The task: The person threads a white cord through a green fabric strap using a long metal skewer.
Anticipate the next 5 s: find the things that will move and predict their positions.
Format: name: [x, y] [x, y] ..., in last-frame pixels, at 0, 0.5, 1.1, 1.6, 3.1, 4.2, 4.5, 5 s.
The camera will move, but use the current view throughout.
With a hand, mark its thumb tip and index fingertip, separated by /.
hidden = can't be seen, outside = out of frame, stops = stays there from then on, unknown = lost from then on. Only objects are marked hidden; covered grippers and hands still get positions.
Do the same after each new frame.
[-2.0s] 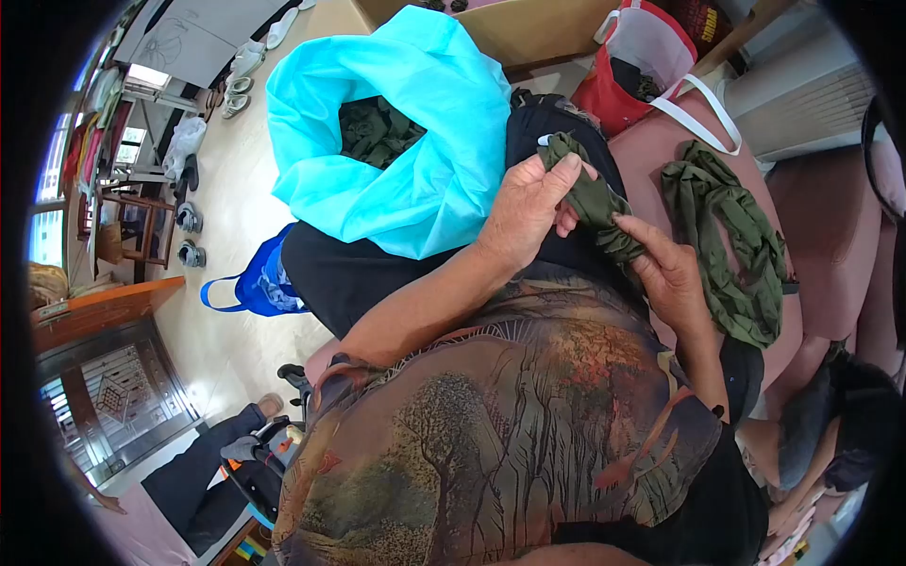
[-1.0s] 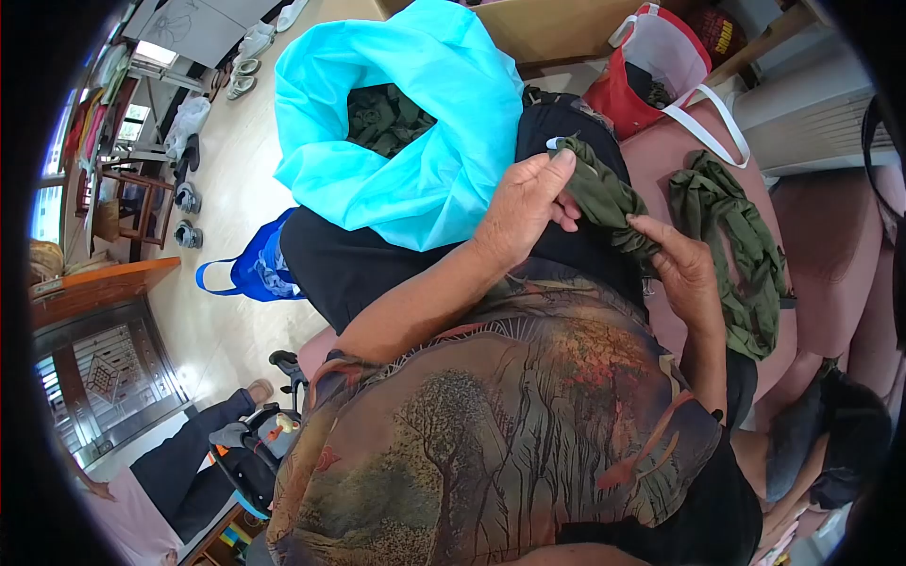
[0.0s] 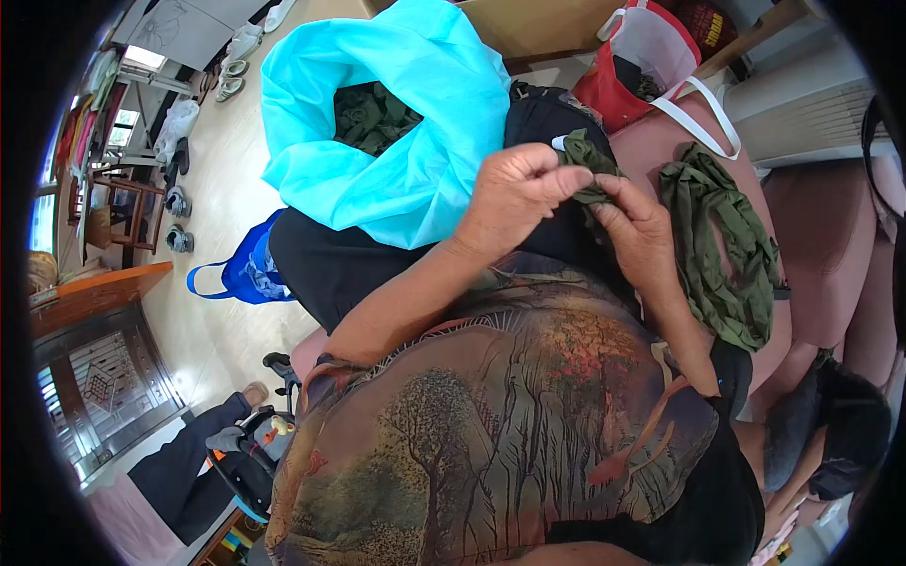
green fabric strap: [592, 167] [584, 187] [581, 188] [576, 187] [578, 177] [604, 160] [573, 146] [568, 151]
long metal skewer: hidden hidden hidden hidden [567, 159] [515, 70] [522, 63] [477, 66]
white cord: [558, 143] [557, 168] [551, 163] [587, 177] hidden hidden hidden hidden
left hand: [575, 169]/[569, 181] [560, 159]/[571, 147] [552, 151]/[557, 141] [553, 155]/[559, 145] [566, 144]/[570, 154] [446, 4]/[468, 18] outside/[501, 8] outside
right hand: [596, 209]/[593, 185] [606, 209]/[597, 187] [611, 220]/[604, 202] [599, 215]/[592, 194] [578, 190]/[584, 156] [629, 219]/[643, 185] [574, 179]/[573, 154] [610, 228]/[618, 189]

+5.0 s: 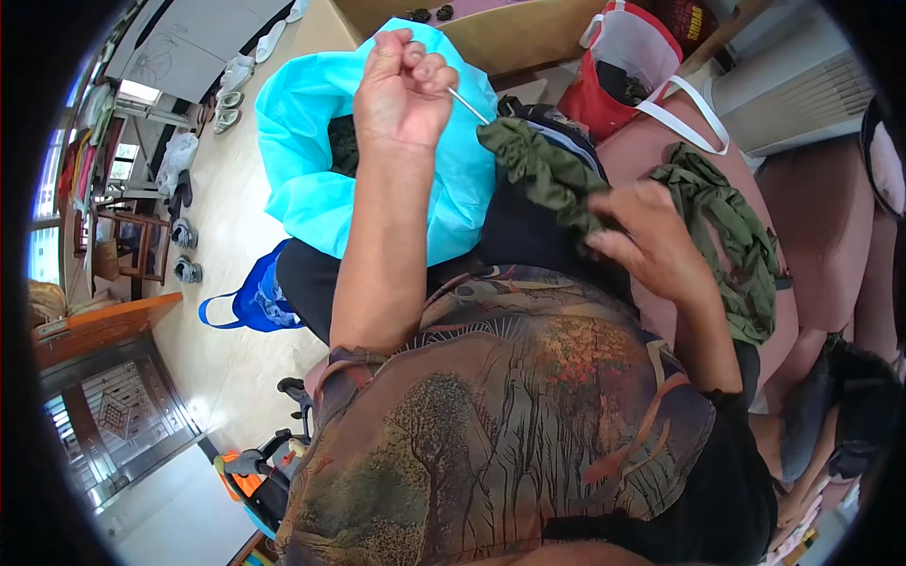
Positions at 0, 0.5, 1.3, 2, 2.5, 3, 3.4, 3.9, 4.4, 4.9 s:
green fabric strap: [549, 170] [555, 177] [599, 263] [629, 207] [655, 196] [655, 205] [667, 232] [631, 197] [644, 221] [686, 266]
long metal skewer: [456, 95] [440, 103] [464, 133] [488, 128] hidden hidden hidden hidden [444, 141] [393, 150]
white cord: hidden hidden [563, 196] [590, 188] [614, 172] [524, 122] [492, 162] [585, 172] [592, 190] [600, 200]
left hand: [374, 35]/[400, 34] [335, 36]/[354, 33] [401, 72]/[410, 70] [604, 172]/[598, 165] [626, 140]/[624, 128] [362, 75]/[357, 78] [277, 130]/[272, 138] [571, 171]/[600, 148] [564, 179]/[554, 172] [505, 150]/[490, 148]
right hand: [596, 240]/[601, 202] [594, 247]/[606, 225] [565, 207]/[573, 214] [663, 187]/[654, 171] [667, 179]/[646, 158] [681, 232]/[684, 236] [688, 246]/[690, 250] [643, 201]/[641, 205] [667, 233]/[665, 239] [701, 280]/[701, 283]

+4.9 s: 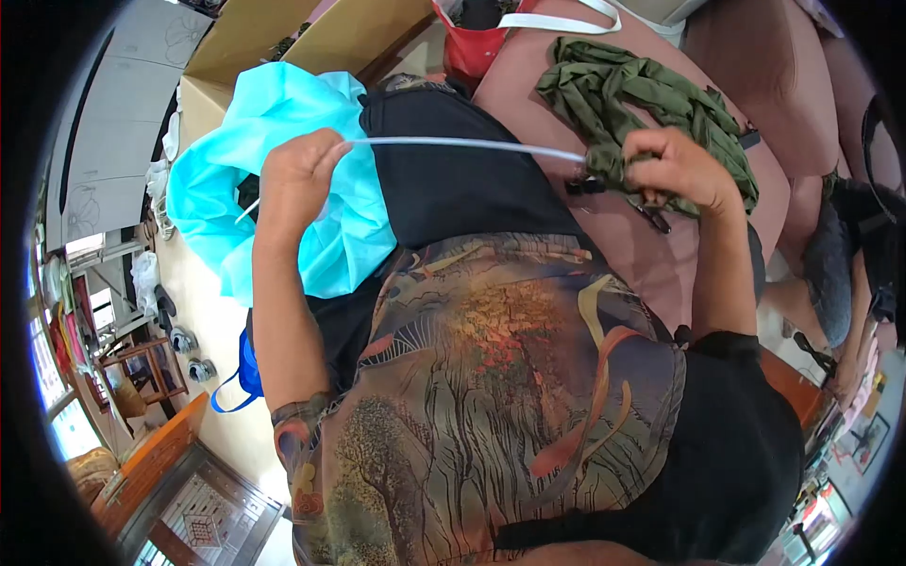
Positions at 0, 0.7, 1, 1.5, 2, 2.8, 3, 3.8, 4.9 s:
green fabric strap: [609, 166] [566, 183] [566, 183] [566, 183] [566, 183] [566, 183] [566, 183] [566, 183] hidden
green fabric strap: hidden hidden hidden hidden hidden hidden hidden [650, 78] [374, 124]
long metal skewer: [249, 211] [321, 165] [293, 171] [302, 184] [360, 197] [590, 86] [674, 80] [614, 100] [407, 51]
white cord: [467, 143] [503, 156] [480, 143] [497, 184] [500, 171] hidden hidden [608, 152] hidden
left hand: [347, 149]/[335, 155] [459, 149]/[444, 146] [411, 137]/[404, 131] [424, 183]/[422, 177] [440, 154]/[424, 109] [618, 282]/[634, 252] [679, 247]/[705, 228] [582, 52]/[602, 35] [297, 174]/[295, 160]
right hand: [631, 174]/[633, 177] [558, 130]/[554, 120] [543, 173]/[547, 163] [569, 200]/[572, 192] [584, 210]/[580, 185] [608, 156]/[581, 167] [646, 136]/[629, 145] [657, 175]/[635, 186] [458, 98]/[459, 90]

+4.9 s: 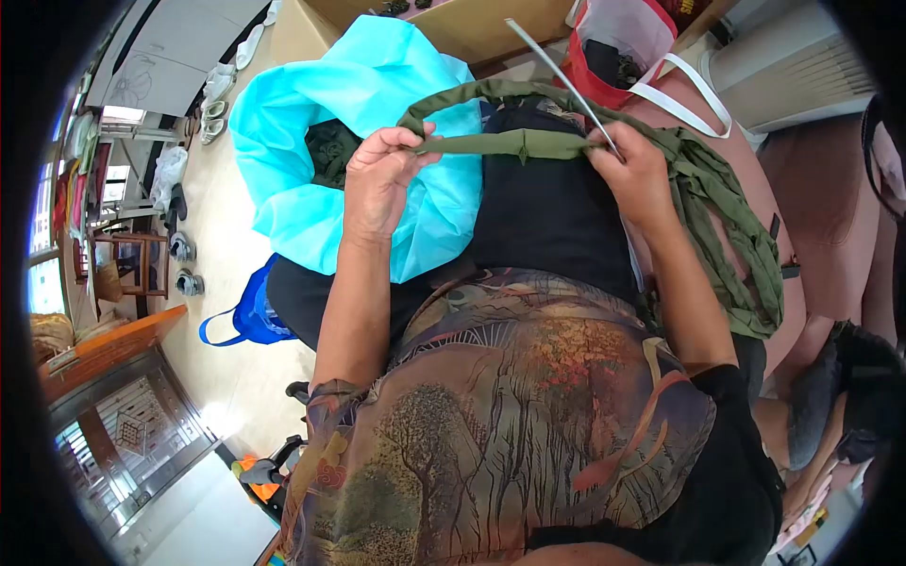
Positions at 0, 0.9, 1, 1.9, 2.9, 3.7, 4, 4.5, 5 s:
green fabric strap: [510, 141] [590, 162] [595, 162] [599, 191] [601, 200] [602, 195] [605, 197] [603, 186] [595, 147]
long metal skewer: [563, 85] [653, 156] [635, 139] [646, 148] [644, 128] [632, 138] [649, 139] [639, 131] [643, 225]
left hand: [410, 153]/[415, 137] [541, 58]/[539, 56] [544, 73]/[542, 65] [588, 178]/[594, 191] [586, 181]/[589, 187] [592, 173]/[593, 177] [593, 195]/[594, 205] [582, 190]/[585, 190] [593, 164]/[596, 167]
right hand: [591, 153]/[594, 145] [632, 223]/[627, 214] [627, 209]/[623, 195] [620, 228]/[614, 230] [619, 191]/[616, 192] [607, 212]/[610, 217] [620, 208]/[618, 210] [624, 202]/[619, 206] [673, 300]/[663, 290]

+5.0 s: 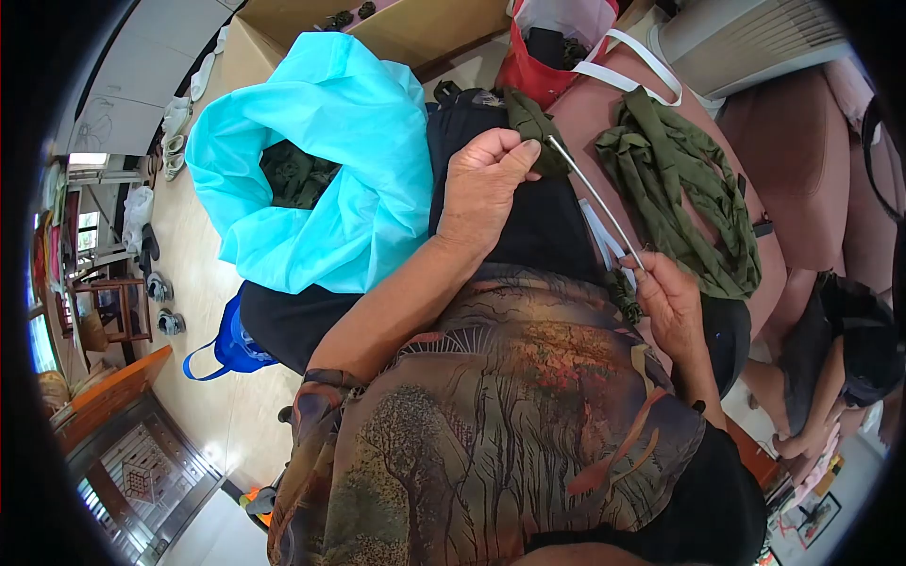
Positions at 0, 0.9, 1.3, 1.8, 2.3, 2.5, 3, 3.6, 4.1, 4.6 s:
green fabric strap: [535, 130] [561, 141] [576, 165] [623, 93] [511, 161] [493, 160] [488, 161] [473, 173] [455, 181] [462, 146]
long metal skewer: [596, 201] [602, 214] hidden hidden hidden hidden hidden [517, 218] hidden hidden
white cord: [600, 235] [600, 235] [600, 235] [600, 235] [585, 206] [577, 210] [557, 221] [533, 235] [579, 228] hidden
left hand: [535, 147]/[538, 150] [574, 189]/[564, 193] [596, 231]/[589, 233] outside [451, 96]/[457, 112] [537, 187]/[534, 198] [501, 165]/[497, 187] [465, 144]/[462, 166] [366, 104]/[369, 121] [495, 158]/[504, 181]
right hand: [637, 273]/[626, 264] [625, 260]/[626, 227] [611, 238]/[598, 214] [663, 188]/[641, 136] [579, 249]/[561, 196] [556, 223]/[539, 178] [542, 217]/[523, 169] [518, 202]/[519, 195] [584, 249]/[588, 244] [526, 201]/[513, 176]

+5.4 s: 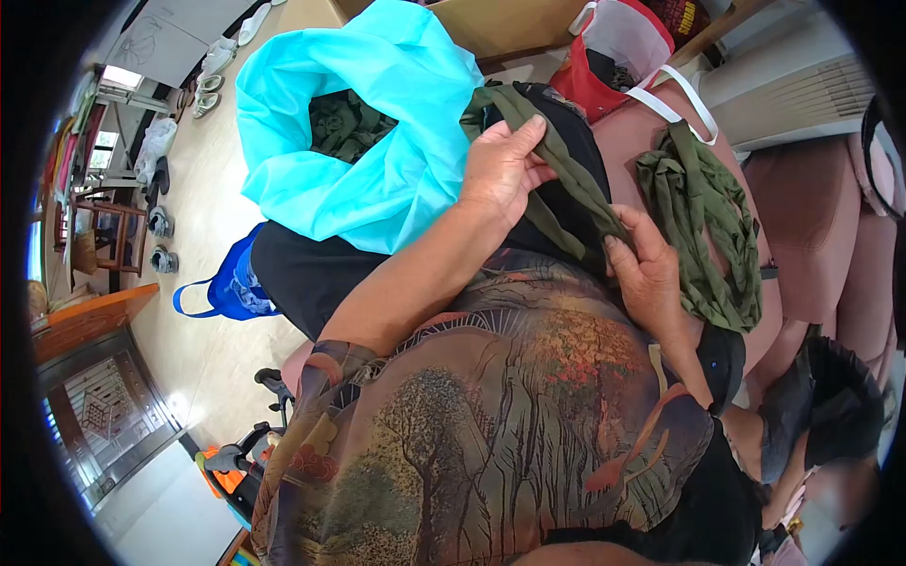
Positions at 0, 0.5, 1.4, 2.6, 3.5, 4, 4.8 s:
green fabric strap: [563, 173] [563, 186] [560, 139] [635, 80] [570, 117] [545, 162] [530, 176]
left hand: [541, 117]/[545, 125] [543, 117]/[549, 139] [470, 14]/[480, 16] [646, 17]/[651, 5] [491, 24]/[494, 30] [492, 120]/[491, 135] [516, 151]/[505, 170]
right hand: [607, 242]/[607, 211] [610, 250]/[599, 218] [616, 251]/[617, 226] [628, 76]/[612, 67] [651, 205]/[633, 207] [585, 220]/[574, 219] [562, 224]/[555, 179]

